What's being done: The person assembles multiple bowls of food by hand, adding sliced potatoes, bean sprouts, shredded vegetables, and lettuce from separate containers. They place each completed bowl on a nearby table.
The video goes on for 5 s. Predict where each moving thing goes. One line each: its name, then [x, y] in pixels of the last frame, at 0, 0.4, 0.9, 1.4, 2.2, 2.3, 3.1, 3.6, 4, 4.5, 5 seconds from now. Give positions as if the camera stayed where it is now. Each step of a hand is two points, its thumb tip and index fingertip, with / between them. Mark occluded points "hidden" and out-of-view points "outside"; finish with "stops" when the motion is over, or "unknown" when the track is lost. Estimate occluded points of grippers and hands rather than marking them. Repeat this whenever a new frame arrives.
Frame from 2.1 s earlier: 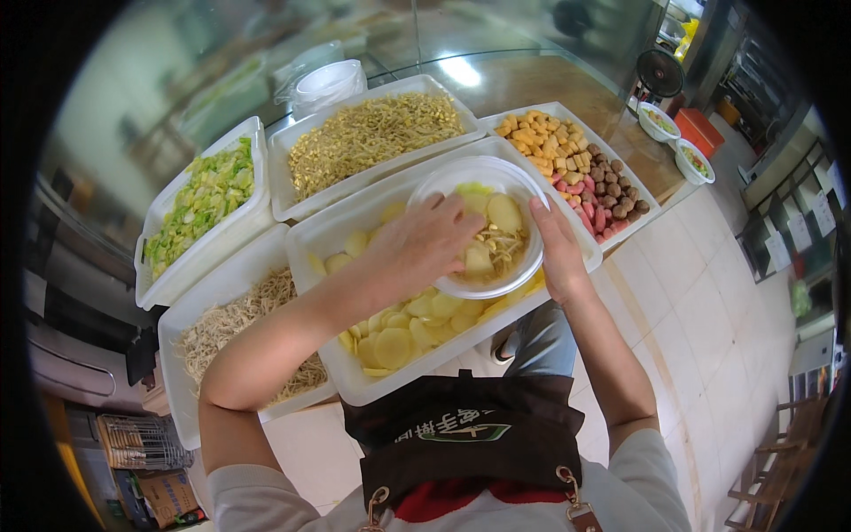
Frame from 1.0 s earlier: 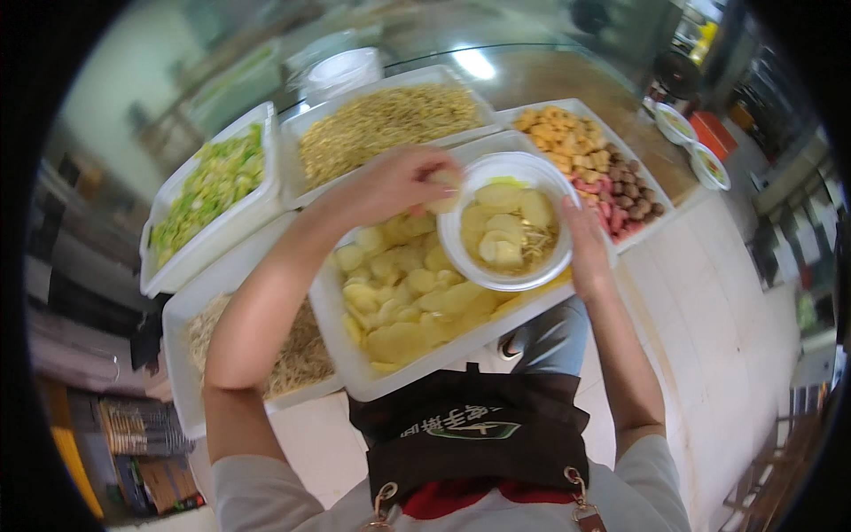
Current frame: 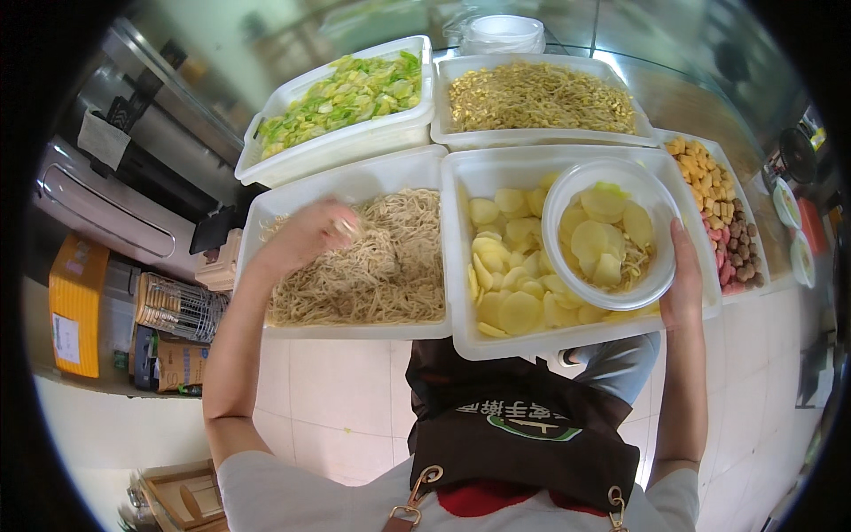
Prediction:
white plastic bowl: [610, 234] [595, 236] [512, 232] [510, 230] [525, 211] [521, 207] [523, 204] [565, 209] [605, 216] [564, 228] [566, 222]
handful of pale shredded strips: [346, 229] [340, 238] [348, 106] [539, 235] [547, 222] [543, 220] [545, 217] hidden hidden hidden hidden
handful of chopped lettuce: hidden hidden hidden hidden hidden hidden [331, 40] [590, 198] [631, 222] [560, 234] [562, 227]
left hand: [341, 237]/[352, 225] [336, 222]/[344, 211] [323, 87]/[345, 65] [499, 270]/[513, 256] [353, 91]/[339, 71] [342, 96]/[327, 77] [347, 40]/[350, 29] [583, 207]/[614, 183] [611, 219]/[623, 204] [403, 70]/[414, 53] [364, 48]/[367, 47]
right hand: [679, 223]/[661, 213] [664, 223]/[648, 209] [579, 192]/[566, 184] [576, 191]/[553, 181] [590, 185]/[576, 181] [587, 185]/[575, 182] [587, 178]/[570, 172] [630, 184]/[604, 176] [669, 199]/[642, 189] [639, 210]/[618, 202] [636, 198]/[616, 193]

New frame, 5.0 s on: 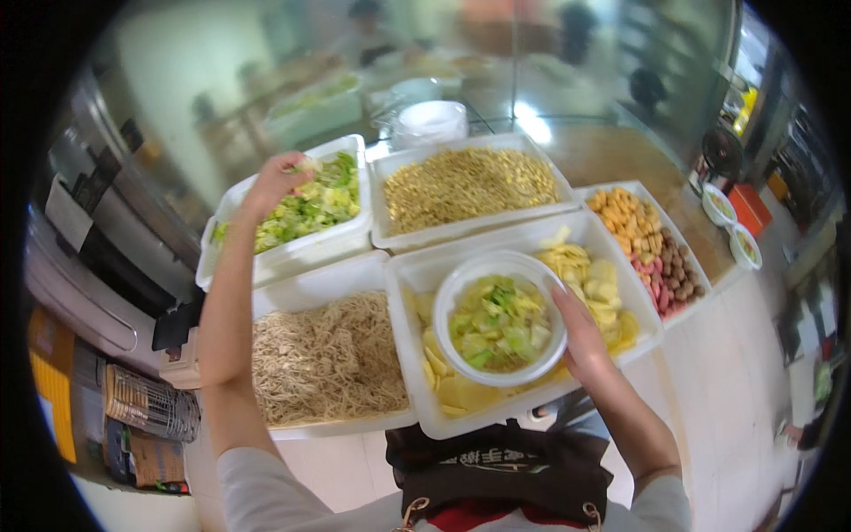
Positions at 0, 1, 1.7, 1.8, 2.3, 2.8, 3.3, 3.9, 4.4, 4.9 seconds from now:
white plastic bowl: [501, 319] [534, 306] [515, 320] [517, 322] [555, 313] [635, 300] [714, 305] [656, 296] [732, 298] [740, 337]
handful of chopped lettuce: [304, 173] [563, 298] [515, 323] [517, 326] hidden hidden hidden hidden hidden hidden
left hand: [309, 173]/[311, 170] [550, 313]/[557, 300] [309, 193]/[311, 190] [309, 176]/[310, 175] [575, 307]/[589, 293] [663, 279]/[666, 273] [712, 324]/[716, 313] [572, 162]/[570, 153] [428, 136]/[427, 124] [684, 230]/[690, 223]
right hand: [559, 288]/[544, 281] [595, 281]/[573, 274] [575, 293]/[558, 287] [578, 295]/[558, 288] [608, 285]/[584, 277] [688, 287]/[661, 275] [744, 309]/[727, 300] [706, 292]/[682, 282] [757, 317]/[744, 314] [760, 356]/[749, 354]

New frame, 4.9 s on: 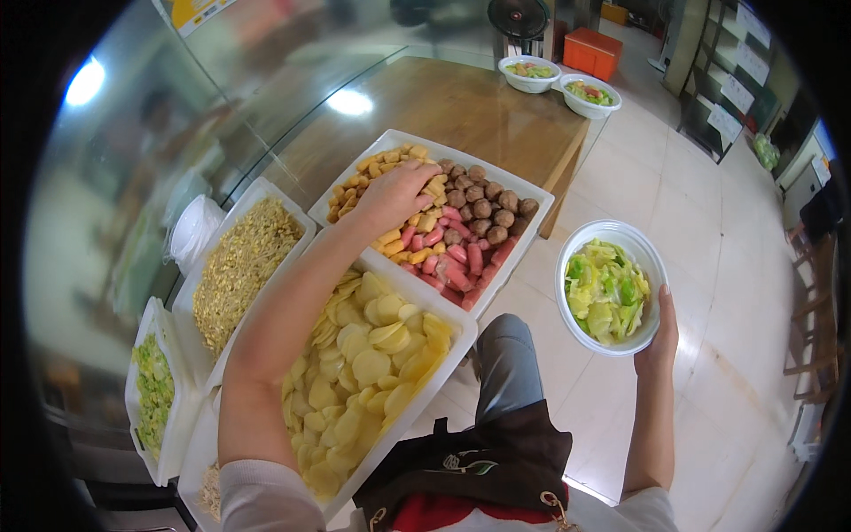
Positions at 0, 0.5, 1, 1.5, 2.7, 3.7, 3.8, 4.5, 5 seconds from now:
white plastic bowl: [612, 287] [630, 290] [615, 296] [606, 297] [596, 298] [550, 134] stops
white plastic bowl: hidden hidden hidden hidden hidden [156, 256] [159, 258] [141, 252] [287, 301]
sausage and tofu pieces: hidden hidden [381, 205] hidden [607, 304] [544, 133] stops
left hand: [432, 193]/[437, 175] [466, 206]/[458, 195] [387, 207]/[370, 201] [396, 210]/[398, 193] [577, 293]/[608, 261] [177, 288]/[172, 274] [173, 271]/[169, 262] [136, 253]/[136, 244] [210, 257]/[207, 241]
right hand: [668, 287]/[650, 279] [679, 293]/[658, 287] [666, 298]/[645, 290] [659, 300]/[639, 292] [658, 283]/[636, 272] [596, 163]/[597, 161] [602, 205]/[602, 202] [563, 273]/[549, 260] [316, 297]/[319, 270]

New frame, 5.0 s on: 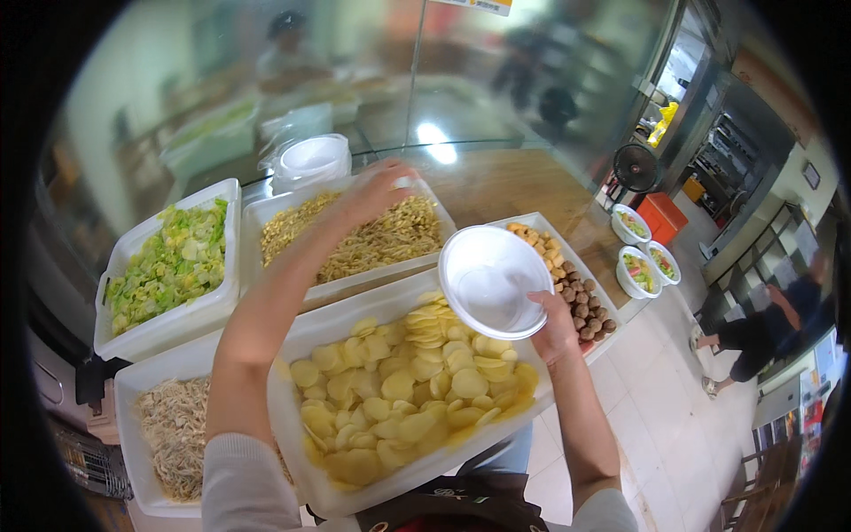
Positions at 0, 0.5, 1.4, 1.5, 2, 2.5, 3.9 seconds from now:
white plastic bowl: [495, 282] [499, 283] [448, 365] [451, 367] [565, 372] [614, 386] [569, 376]
handful of bean sprouts: hidden [346, 231] [452, 377] [455, 381] [555, 388] [603, 399] [562, 389]
handful of potato slices: hidden hidden hidden hidden hidden [496, 397] [455, 391]
left hand: [414, 195]/[414, 179] [347, 233]/[352, 217] [458, 316]/[461, 314] [405, 246]/[411, 243] [374, 407]/[365, 375] [493, 422]/[520, 391] [455, 395]/[462, 376]
right hand: [529, 294]/[520, 276] [539, 286]/[528, 271] [509, 336]/[481, 320] [516, 340]/[495, 326] [623, 367]/[598, 354] [663, 390]/[640, 377] [629, 371]/[609, 354]

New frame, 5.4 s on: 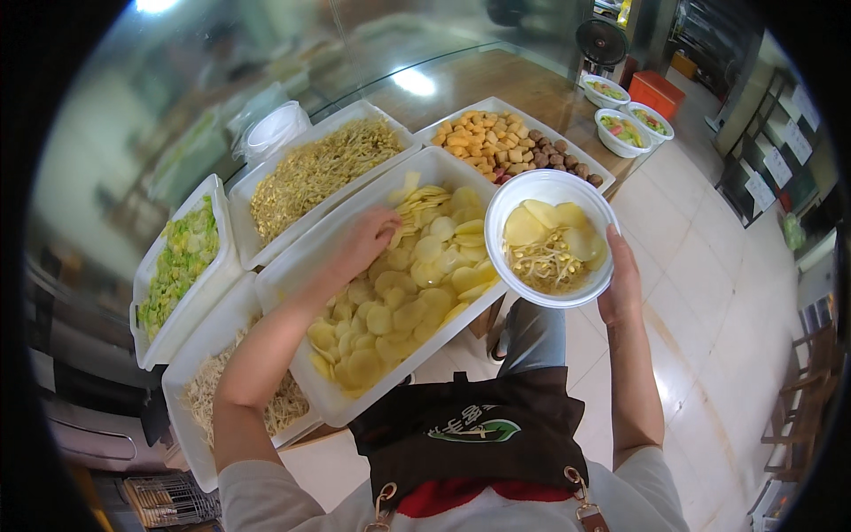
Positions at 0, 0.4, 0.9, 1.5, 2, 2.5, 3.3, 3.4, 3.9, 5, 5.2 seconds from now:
white plastic bowl: [552, 238] [534, 241] [503, 241] [475, 247] [410, 269] [354, 311] [296, 331] [294, 329] [301, 337] [312, 314] [315, 314]
handful of bean sprouts: [545, 262] [532, 266] [499, 266] [479, 275] [418, 289] [367, 322] hidden hidden hidden hidden hidden
handful of potato slices: [552, 225] [536, 226] [506, 230] [473, 235] [398, 263] [343, 297] [288, 314] [288, 311] [292, 322] hidden hidden
handful of pale shredded strips: hidden hidden hidden hidden [250, 399] [140, 371] [277, 360] [269, 359] [309, 356] [327, 350] [307, 359]
handful of chopped lettuce: hidden hidden hidden hidden hidden hidden hidden hidden [165, 315] [294, 302] [306, 315]
left hand: [394, 232]/[398, 222] [430, 272]/[432, 256] [438, 184]/[436, 159] [412, 210]/[421, 193] [247, 405]/[243, 385] [139, 377]/[133, 351] [264, 395]/[273, 384] [254, 390]/[262, 380] [175, 313]/[162, 305] [285, 303]/[293, 274] [289, 304]/[295, 287]
right hand: [615, 227]/[594, 222] [599, 225]/[577, 220] [568, 215]/[548, 210] [537, 216]/[527, 209] [450, 232]/[440, 226] [382, 268]/[381, 262] [313, 288]/[313, 280] [313, 286]/[313, 279] [315, 293]/[324, 287] [340, 267]/[334, 266] [346, 263]/[340, 262]

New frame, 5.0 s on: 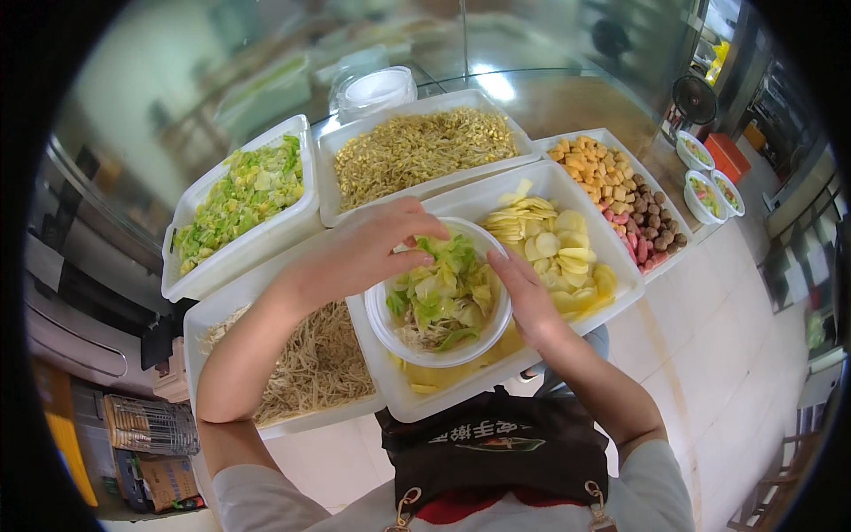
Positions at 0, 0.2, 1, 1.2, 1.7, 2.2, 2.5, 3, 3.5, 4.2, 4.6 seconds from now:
white plastic bowl: [437, 293] [443, 294] [568, 243] [569, 242] [662, 264] [721, 322] [722, 324] [719, 327] [718, 322] [732, 249] [668, 138]
handful of pale shredded strips: [445, 335] [421, 341] [541, 278] [536, 267] [643, 300] [702, 321] [704, 322] [701, 322] [701, 321] hidden hidden
handful of chopped lettuce: [443, 277] [450, 294] [572, 244] [572, 240] [668, 260] [721, 318] [722, 320] [719, 322] [719, 320] [734, 251] [670, 136]
sausage and tofu pieces: hidden hidden hidden hidden hidden hidden hidden hidden [691, 233] [728, 244] [665, 130]
left hand: [434, 275]/[447, 245] [432, 277]/[444, 259] [250, 183]/[251, 170] [291, 146]/[294, 126] [681, 283]/[686, 275] [640, 159]/[639, 151] [670, 161]/[669, 153] [680, 176]/[677, 172] [689, 233]/[688, 227] [729, 203]/[736, 207] [578, 149]/[582, 150]
right hand: [494, 252]/[472, 247] [502, 250]/[480, 245] [629, 233]/[599, 223] [638, 229]/[617, 220] [714, 260]/[692, 250] [754, 336]/[740, 330] [753, 339]/[739, 335] [750, 341]/[736, 337] [750, 338]/[735, 334] [763, 258]/[748, 251] [690, 149]/[682, 150]

